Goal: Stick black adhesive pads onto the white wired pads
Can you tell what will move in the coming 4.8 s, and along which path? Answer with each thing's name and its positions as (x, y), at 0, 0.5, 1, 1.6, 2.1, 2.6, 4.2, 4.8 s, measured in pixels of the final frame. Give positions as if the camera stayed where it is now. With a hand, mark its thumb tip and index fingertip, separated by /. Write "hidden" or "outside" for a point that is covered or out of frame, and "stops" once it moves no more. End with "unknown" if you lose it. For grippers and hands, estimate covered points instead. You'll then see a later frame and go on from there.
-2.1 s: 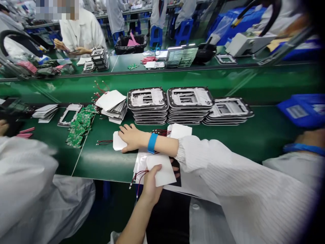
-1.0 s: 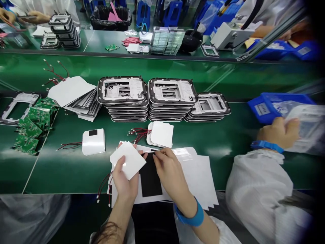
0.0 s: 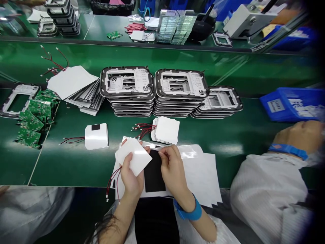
white wired pad: (136, 157) (135, 157) (155, 187) (155, 199) (155, 199) (154, 198) hidden (154, 176)
black adhesive pad: (156, 152) (162, 148) (166, 196) (162, 195) (162, 195) (162, 194) (156, 180) (156, 166)
left hand: (131, 151)/(124, 139) (132, 151)/(124, 138) (149, 195)/(153, 165) (160, 203)/(155, 174) (157, 201)/(154, 174) (157, 200)/(155, 174) unknown
right hand: (164, 153)/(160, 156) (169, 149)/(167, 153) (174, 190)/(178, 194) (170, 190)/(173, 196) (172, 190)/(175, 199) (170, 187)/(173, 198) (163, 175)/(164, 182) (150, 168)/(160, 147)

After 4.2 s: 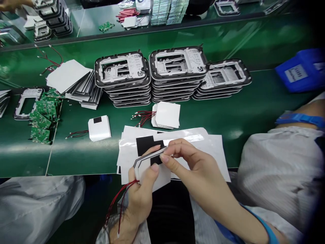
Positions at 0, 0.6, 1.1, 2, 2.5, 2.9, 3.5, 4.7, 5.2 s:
white wired pad: hidden (155, 157) (111, 130) (97, 130) stops
white wired pad: hidden hidden (126, 162) (125, 164) (141, 145) (141, 145) (141, 145) (152, 173) (154, 173)
black adhesive pad: (156, 160) (158, 149) (132, 137) (97, 121) stops
black adhesive pad: hidden hidden hidden hidden (160, 145) (160, 145) (159, 145) (160, 166) (158, 166)
right hand: (161, 153)/(162, 159) (149, 149)/(159, 129) (100, 114)/(112, 122) (101, 111)/(102, 114) (165, 144)/(162, 144) (164, 143)/(162, 149) (165, 142)/(163, 146) (166, 160)/(170, 169) (165, 161)/(168, 168)

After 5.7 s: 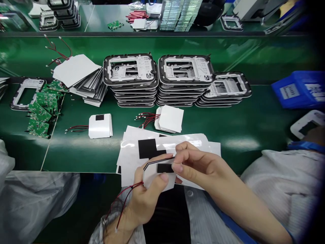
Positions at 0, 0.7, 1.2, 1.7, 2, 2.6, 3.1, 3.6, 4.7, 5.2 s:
white wired pad: (159, 176) (160, 176) (159, 174) (160, 174) (157, 170) (154, 164) (153, 168) (153, 171) (98, 126) (99, 128)
white wired pad: hidden hidden hidden hidden hidden hidden hidden hidden (103, 209) (111, 197)
black adhesive pad: (165, 168) (164, 167) (164, 165) (163, 163) (159, 158) (153, 153) (146, 154) (147, 155) (96, 116) (96, 118)
left hand: (167, 172)/(166, 157) (165, 170)/(165, 157) (161, 168)/(161, 158) (161, 165)/(160, 158) (159, 160)/(158, 152) (152, 166)/(150, 153) (149, 196)/(156, 151) (143, 210)/(153, 151) outside/(103, 175) outside/(112, 163)
right hand: (171, 163)/(174, 170) (170, 160)/(172, 168) (170, 159)/(170, 167) (169, 157)/(167, 163) (167, 151)/(181, 140) (150, 150)/(149, 149) (151, 189)/(136, 155) (152, 204)/(145, 151) (93, 139)/(94, 131) (92, 144)/(96, 130)

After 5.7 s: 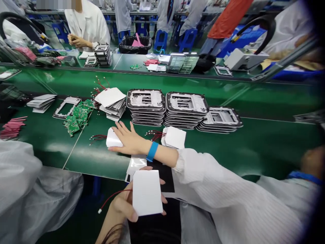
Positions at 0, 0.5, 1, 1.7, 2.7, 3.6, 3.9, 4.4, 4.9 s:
white wired pad: (147, 192) (153, 161) (154, 156) (153, 158) (170, 182) (178, 194) (181, 202) (180, 199) (180, 199)
black adhesive pad: hidden (167, 169) (167, 169) (169, 171) (178, 186) (192, 156) (181, 143) (175, 150) (177, 148)
left hand: (136, 225)/(148, 166) (154, 163)/(150, 145) (157, 157)/(148, 141) (156, 156)/(150, 143) (173, 187)/(171, 162) (183, 203)/(180, 180) (193, 218)/(185, 187) (193, 214)/(184, 183) (194, 215)/(185, 185)
right hand: (111, 149)/(112, 127) (175, 169)/(170, 166) (172, 166)/(170, 170) (174, 167)/(176, 174) (189, 182)/(199, 151) (203, 176)/(215, 158) (186, 165)/(205, 145) (179, 177)/(196, 153) (180, 176)/(198, 150)

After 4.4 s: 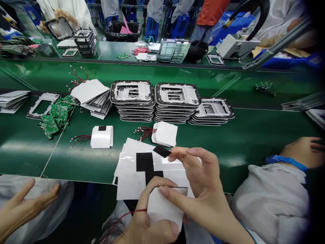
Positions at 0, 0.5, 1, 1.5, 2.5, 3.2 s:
white wired pad: (167, 209) (166, 209) (158, 195) (161, 194) (161, 194) (158, 187)
black adhesive pad: (162, 150) (164, 148) (165, 184) (164, 184) (162, 183) (155, 176)
left hand: (180, 231)/(172, 188) (181, 232)/(173, 189) (163, 193)/(162, 175) (163, 190)/(164, 176) (159, 185)/(160, 177) (154, 178)/(156, 170)
right hand: (166, 182)/(184, 155) (166, 181)/(186, 151) (172, 177)/(189, 169) (168, 181)/(187, 172) (170, 178)/(186, 175) (163, 172)/(176, 169)

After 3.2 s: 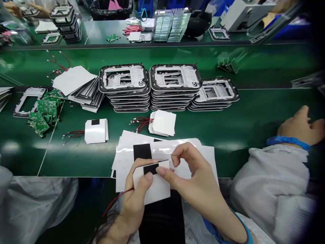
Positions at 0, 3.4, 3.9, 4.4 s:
white wired pad: (152, 182) (99, 136) (96, 134) (96, 134)
black adhesive pad: (151, 169) hidden (96, 123) (96, 123)
left hand: (150, 171)/(152, 163) (98, 151)/(114, 121) (161, 177)/(168, 171) (156, 153)/(164, 147)

